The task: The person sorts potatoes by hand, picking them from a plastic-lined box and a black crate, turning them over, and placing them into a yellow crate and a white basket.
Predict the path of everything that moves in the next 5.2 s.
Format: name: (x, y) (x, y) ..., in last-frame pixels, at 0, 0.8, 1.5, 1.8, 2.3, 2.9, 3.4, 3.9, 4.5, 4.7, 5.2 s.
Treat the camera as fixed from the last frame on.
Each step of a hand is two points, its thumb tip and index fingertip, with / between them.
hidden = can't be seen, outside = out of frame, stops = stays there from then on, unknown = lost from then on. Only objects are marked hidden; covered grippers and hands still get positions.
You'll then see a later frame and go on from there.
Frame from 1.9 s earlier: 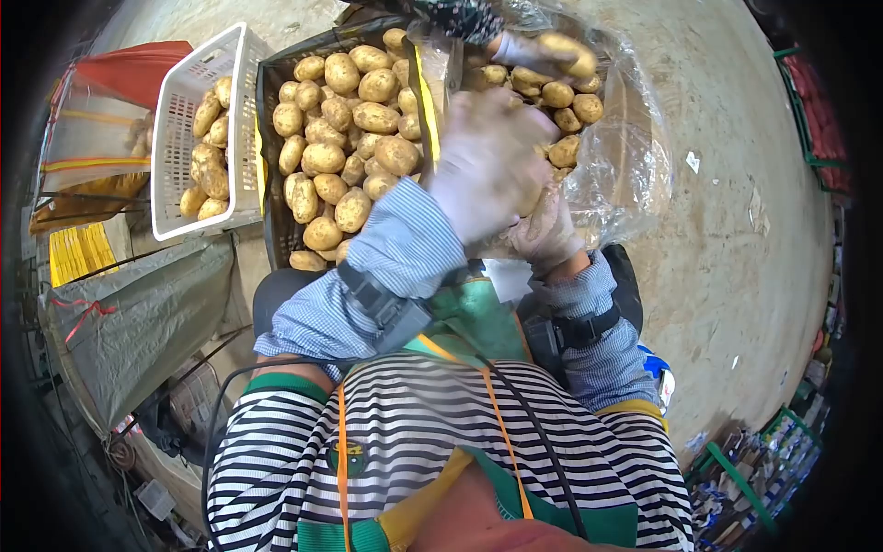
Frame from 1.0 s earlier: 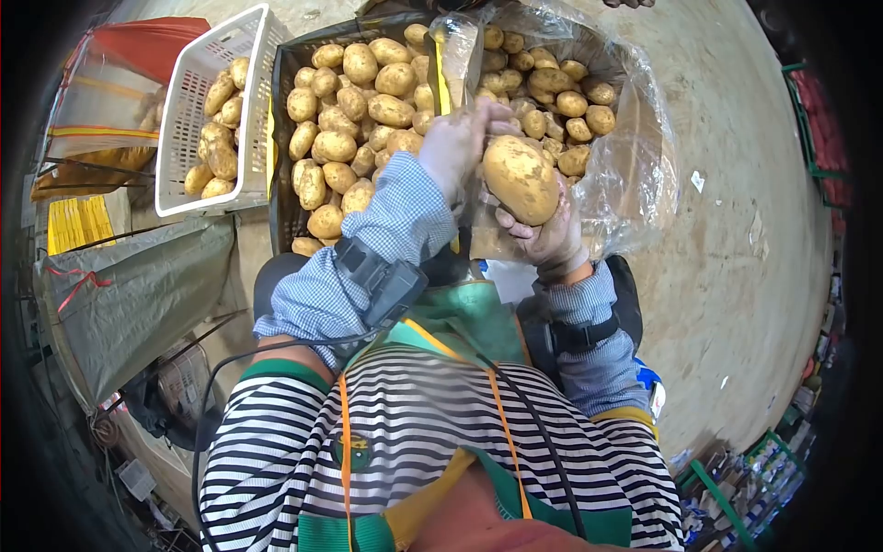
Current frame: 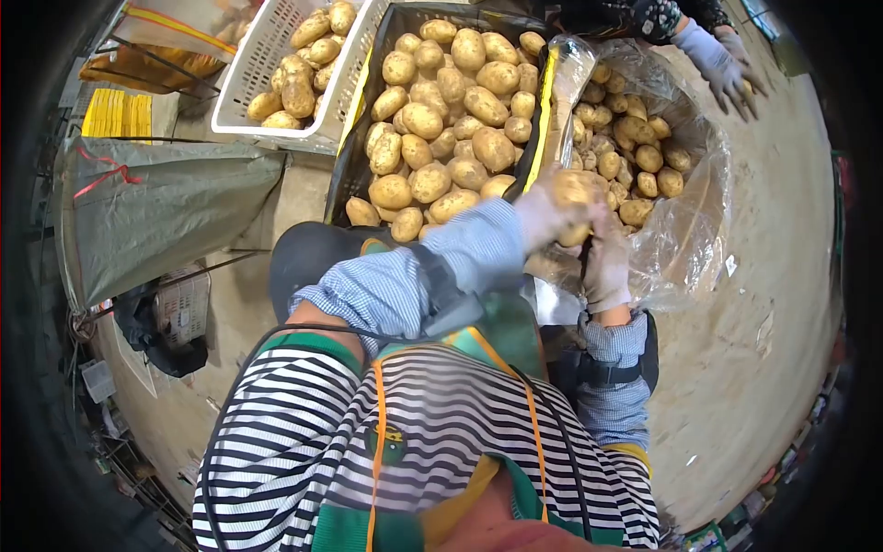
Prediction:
large oval potato: (573, 204) (494, 208) hidden hidden hidden hidden hidden hidden hidden hidden hidden
oblong yellow potato: hidden hidden hidden hidden hidden (642, 199) (621, 211) (641, 205) (633, 213) (642, 214) (618, 205)
left hand: (597, 208)/(576, 185) (531, 192)/(522, 173) (535, 187)/(530, 180) (543, 193)/(541, 179) (544, 196)/(541, 181) (623, 235)/(620, 148) (606, 173)/(600, 165) (643, 202)/(627, 151) (605, 154)/(601, 148) (658, 213)/(651, 166) (637, 225)/(632, 169)
right hand: (605, 209)/(596, 191) (658, 196)/(653, 194) (591, 181)/(597, 169) (568, 171)/(581, 155) (562, 169)/(580, 155) (666, 207)/(630, 178) (645, 219)/(620, 186) (642, 207)/(620, 182) (655, 212)/(617, 185) (607, 230)/(627, 191) (559, 233)/(584, 193)

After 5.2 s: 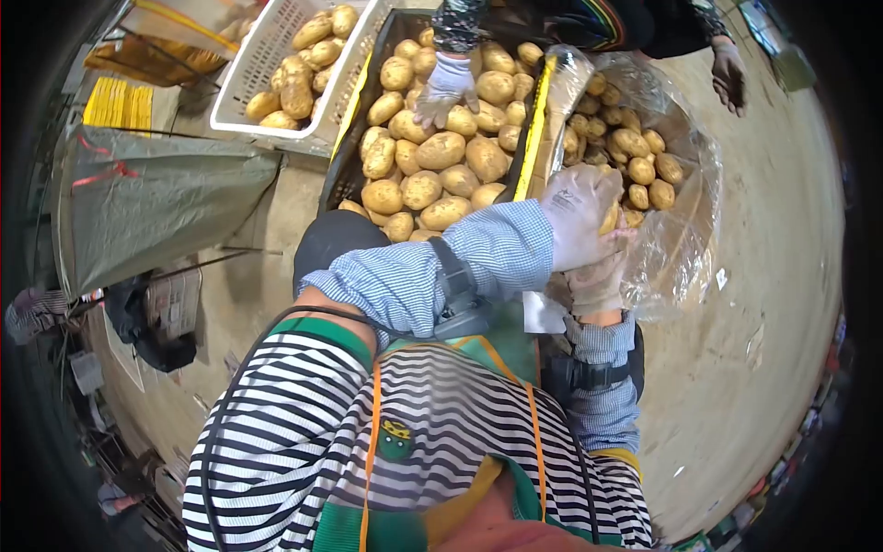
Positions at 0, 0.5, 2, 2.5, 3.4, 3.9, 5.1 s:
oblong yellow potato: (604, 214) hidden (345, 179) (349, 180) (354, 178) stops
black crate liner: (439, 135) (439, 135) (438, 133) (436, 135) (432, 155) (440, 149) (442, 134)
left hand: (624, 235)/(620, 179) (610, 269)/(643, 228) (332, 189)/(320, 198) (329, 187)/(315, 198) (356, 201)/(348, 191) (461, 289)/(459, 282) (508, 218)/(502, 204)
right hand: (546, 241)/(572, 202) (563, 248)/(575, 211) (328, 178)/(351, 152) (340, 184)/(353, 161) (506, 283)/(514, 262) (641, 224)/(645, 217) (623, 162)/(591, 172)

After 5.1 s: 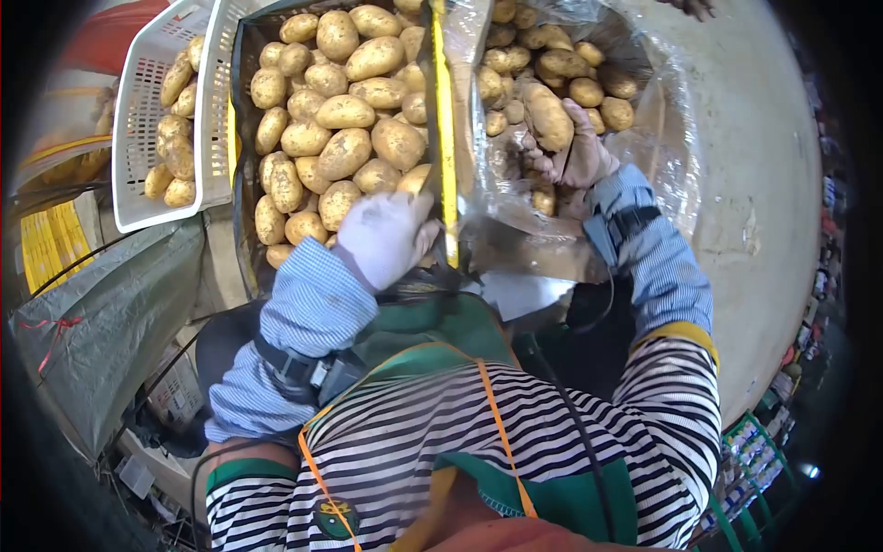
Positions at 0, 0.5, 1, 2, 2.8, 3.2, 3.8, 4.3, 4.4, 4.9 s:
long dirt-speckled potato: (548, 117) (627, 224) (615, 227) (593, 234) (509, 155) (120, 146) hidden hidden hidden hidden
left hand: (434, 227)/(422, 211) (643, 282)/(633, 164) (638, 196)/(635, 160) (612, 169)/(593, 154) (466, 204)/(441, 121) (100, 155)/(136, 109) (310, 129)/(351, 117) (405, 124)/(406, 120) (391, 124)/(397, 120) (372, 111)/(387, 117)
right hand: (562, 101)/(525, 124) (594, 271)/(616, 197) (630, 211)/(597, 175) (602, 244)/(598, 209) (511, 130)/(494, 160) (443, 124)/(403, 129) (552, 155)/(543, 149) (487, 131)/(489, 119) (476, 132)/(479, 122) (523, 145)/(510, 134)

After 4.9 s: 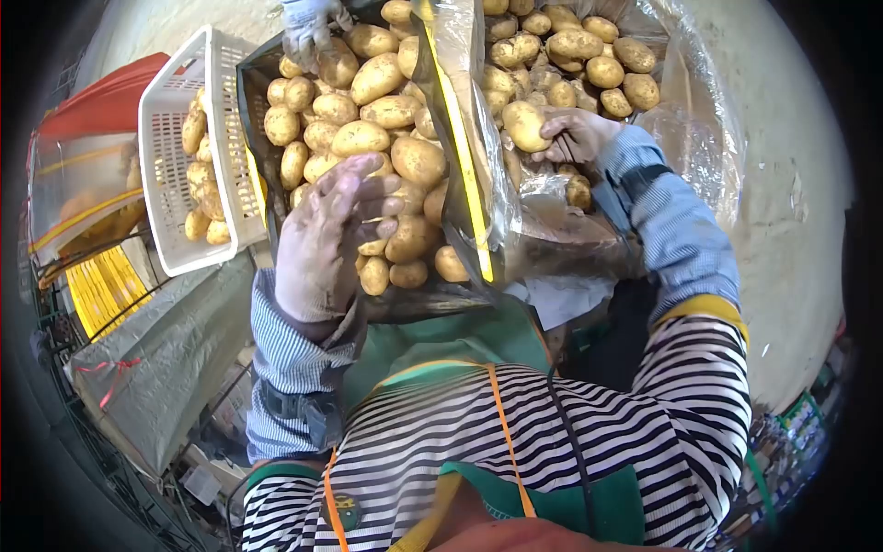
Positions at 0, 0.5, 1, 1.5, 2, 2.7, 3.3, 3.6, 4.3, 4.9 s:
small yellow potato: (524, 126) (539, 257) (556, 249) (505, 233) (438, 236) (431, 248) hidden hidden (442, 248) (442, 248)
black crate liner: (359, 152) (359, 152) (359, 152) (356, 181) (356, 193) (353, 185) (353, 185) (353, 185) (348, 210) (339, 214)
left hand: (347, 170)/(374, 162) (565, 296)/(539, 198) (590, 318)/(536, 194) (455, 318)/(444, 277) (477, 349)/(478, 323) (444, 281)/(434, 263) (423, 298)/(420, 279) (399, 309)/(393, 301) (305, 328)/(293, 319) (301, 334)/(292, 326)
right hand: (544, 144)/(530, 134) (559, 317)/(525, 247) (597, 224)/(521, 238) (523, 214)/(484, 212) (430, 262)/(442, 222) (440, 256)/(420, 233) (453, 254)/(437, 234) (441, 251)/(436, 238) (509, 316)/(532, 291) (471, 277)/(487, 258)

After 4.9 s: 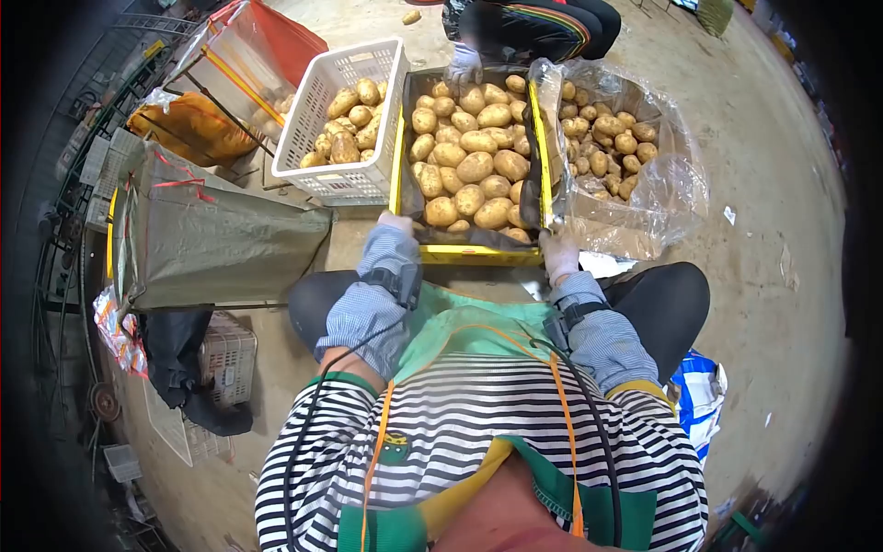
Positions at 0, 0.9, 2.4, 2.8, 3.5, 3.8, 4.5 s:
black crate liner: (469, 159) (493, 134) (469, 164) (470, 161) (474, 152) stops
left hand: (407, 223)/(392, 227) (663, 167)/(658, 151) (394, 195)/(387, 193) (475, 251)/(469, 224) (472, 241)/(470, 232) (474, 247)/(471, 241) (483, 262)/(484, 256)
right hand: (538, 233)/(549, 226) (638, 129)/(638, 116) (546, 231)/(547, 229) (518, 238)/(530, 213) (474, 228)/(461, 228) (473, 229)/(459, 227) (463, 245)/(461, 246)

